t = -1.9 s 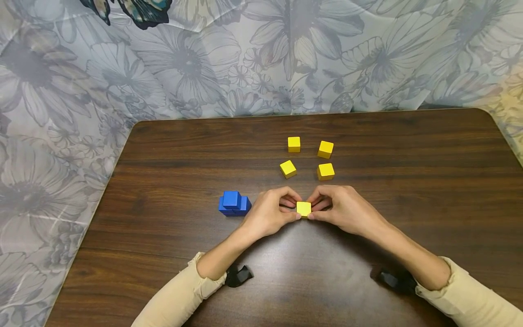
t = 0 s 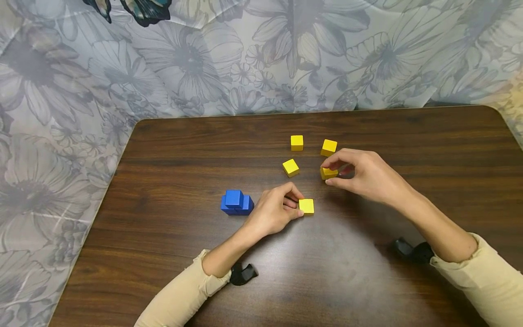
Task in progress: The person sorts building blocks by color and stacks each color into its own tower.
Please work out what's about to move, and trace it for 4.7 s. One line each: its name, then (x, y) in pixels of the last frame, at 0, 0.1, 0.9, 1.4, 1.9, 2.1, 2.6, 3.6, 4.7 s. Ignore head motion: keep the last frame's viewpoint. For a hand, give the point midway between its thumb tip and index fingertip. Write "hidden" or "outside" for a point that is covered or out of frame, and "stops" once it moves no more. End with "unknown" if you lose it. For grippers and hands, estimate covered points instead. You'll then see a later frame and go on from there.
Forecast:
yellow cube block: (328, 172) (328, 172) (328, 170) (328, 171) (329, 171) (329, 170) (329, 170) (331, 175) (327, 191)
right hand: (333, 177) (334, 174) (342, 168) (339, 169) (338, 171) (338, 170) (338, 170) (341, 175) (337, 192)

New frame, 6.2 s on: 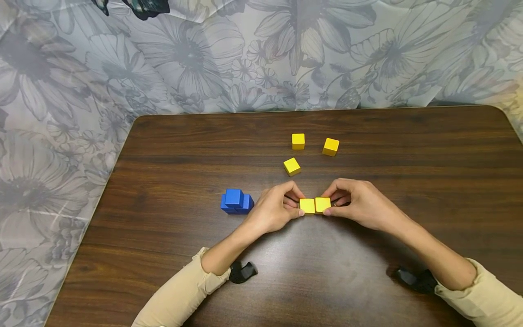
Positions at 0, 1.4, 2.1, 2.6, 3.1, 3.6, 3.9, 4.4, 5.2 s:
right hand: (331, 207) (328, 203) (338, 172) (343, 158) (344, 147) (345, 142) (343, 141) (341, 142) (340, 146)

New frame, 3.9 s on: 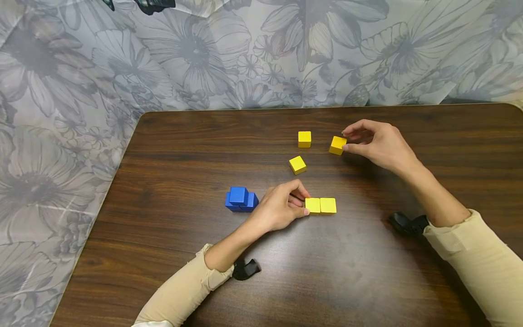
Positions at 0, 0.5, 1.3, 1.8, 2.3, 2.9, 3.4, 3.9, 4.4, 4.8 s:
yellow cube block: (337, 145) (337, 145) (338, 145) (341, 147) (342, 151) (339, 164) (334, 172) (328, 181) (322, 190) (318, 194)
right hand: (351, 139) (349, 140) (348, 145) (351, 145) (353, 151) (350, 163) (345, 171) (340, 181) (333, 190) (330, 196)

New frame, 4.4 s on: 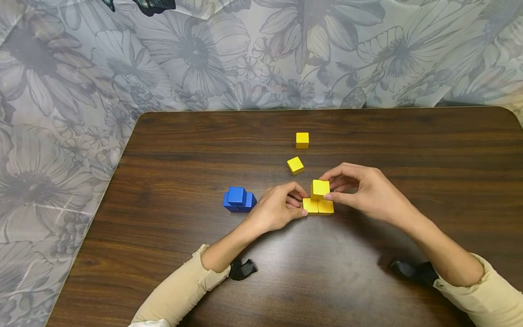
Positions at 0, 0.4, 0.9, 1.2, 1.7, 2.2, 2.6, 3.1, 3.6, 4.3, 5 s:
yellow cube block: (320, 190) (316, 194) (314, 199) stops
right hand: (331, 190) (327, 196) (325, 201) (323, 203) (322, 205) (321, 205) (322, 204) (325, 193) (324, 178) (322, 156) (322, 143)

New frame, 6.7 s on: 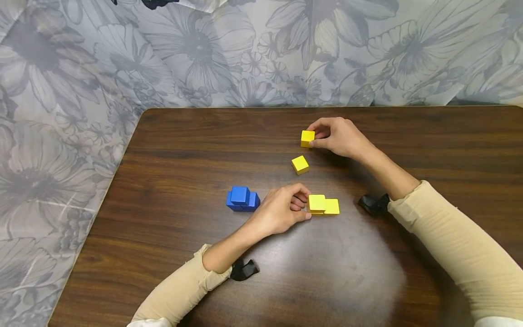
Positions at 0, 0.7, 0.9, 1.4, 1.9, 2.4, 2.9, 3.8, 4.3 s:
yellow cube block: (307, 139) (317, 141) (322, 146) (328, 153) (332, 163) (335, 179) (336, 190) (334, 200) (334, 203)
right hand: (318, 138) (326, 141) (332, 145) (340, 152) (343, 162) (347, 178) (349, 191) (347, 202) (346, 205)

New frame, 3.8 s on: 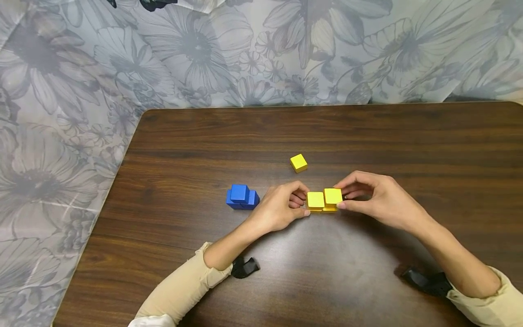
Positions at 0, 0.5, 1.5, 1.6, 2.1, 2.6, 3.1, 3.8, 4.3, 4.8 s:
right hand: (345, 199) (344, 202) (342, 204) (343, 203) (343, 199) (344, 181) (337, 168) (321, 159) (313, 157) (310, 158)

